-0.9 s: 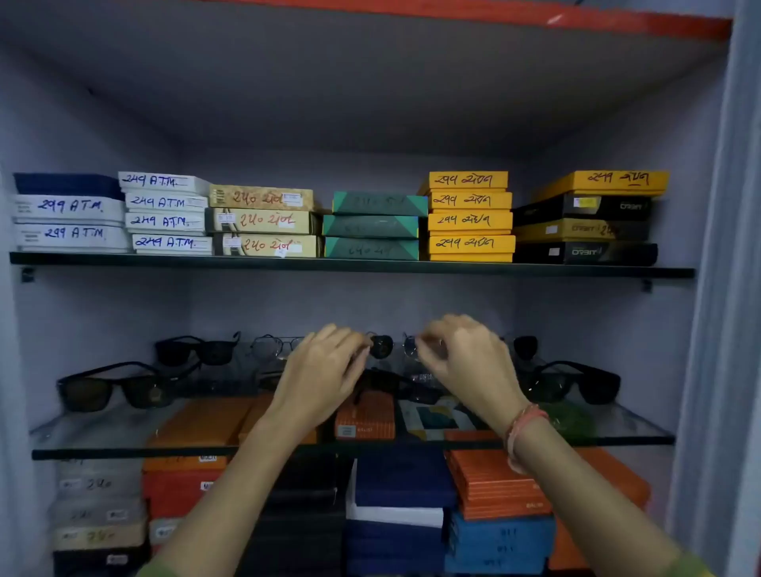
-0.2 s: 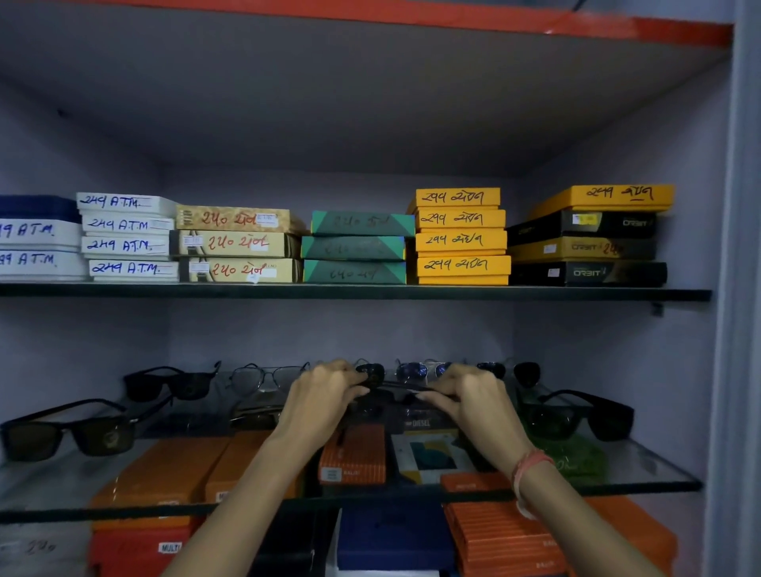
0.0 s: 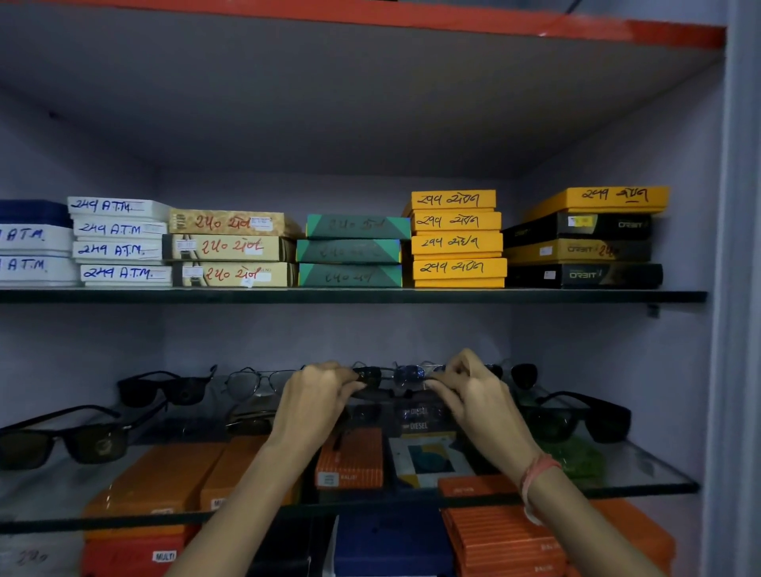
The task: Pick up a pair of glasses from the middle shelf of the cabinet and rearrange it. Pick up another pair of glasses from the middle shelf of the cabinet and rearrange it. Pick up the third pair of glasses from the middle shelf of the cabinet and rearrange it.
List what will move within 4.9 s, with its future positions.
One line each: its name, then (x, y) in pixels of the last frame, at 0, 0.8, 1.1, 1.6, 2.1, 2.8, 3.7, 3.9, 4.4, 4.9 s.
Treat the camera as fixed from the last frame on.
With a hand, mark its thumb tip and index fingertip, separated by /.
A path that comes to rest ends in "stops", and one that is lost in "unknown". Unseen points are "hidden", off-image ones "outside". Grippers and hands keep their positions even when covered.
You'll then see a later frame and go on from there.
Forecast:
black sunglasses: (398, 404) (435, 411) (450, 421) (451, 427) (480, 422) stops
brown-tinted sunglasses: (257, 414) (257, 414) (257, 414) (257, 414) (306, 416) (311, 390) (322, 413) (338, 420) (347, 432) (370, 424)
left hand: (363, 383)/(358, 379) (380, 383)/(377, 398) (403, 400)/(397, 409) (388, 366)/(374, 392) (266, 421)/(254, 399) (277, 380)/(275, 375) (264, 379)/(259, 392) (284, 390)/(261, 396) (306, 409)/(282, 413) (201, 402)/(206, 401)
right hand: (428, 381)/(433, 381) (492, 371)/(490, 363) (496, 388)/(501, 394) (459, 368)/(480, 374) (319, 419)/(349, 422) (319, 394)/(326, 380) (377, 376)/(375, 380) (394, 385)/(397, 392) (393, 398)/(397, 400) (258, 404)/(294, 402)

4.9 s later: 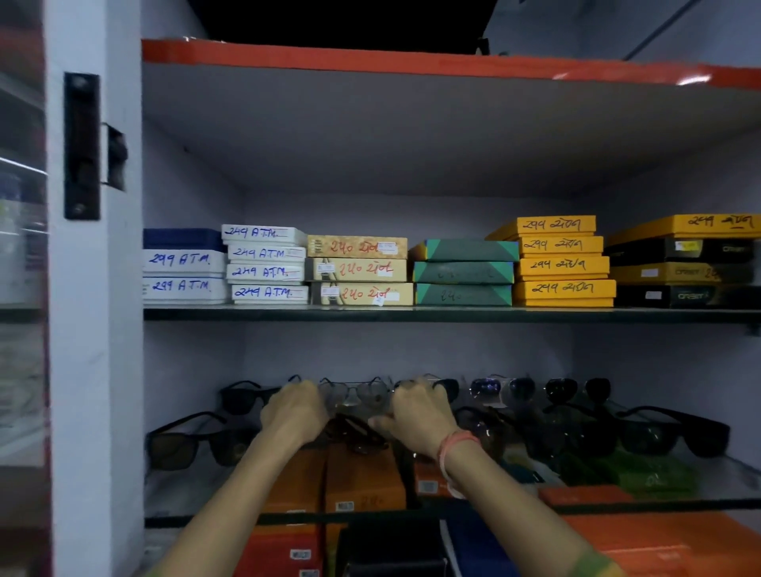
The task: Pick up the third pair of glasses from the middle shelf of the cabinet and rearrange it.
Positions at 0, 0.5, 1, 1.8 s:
left hand: (317, 410)/(316, 410) (341, 443)/(334, 431) (321, 418)/(308, 404) (297, 419)/(282, 427)
right hand: (373, 413)/(401, 412) (367, 425)/(375, 412) (367, 399)/(374, 397) (384, 400)/(384, 397)

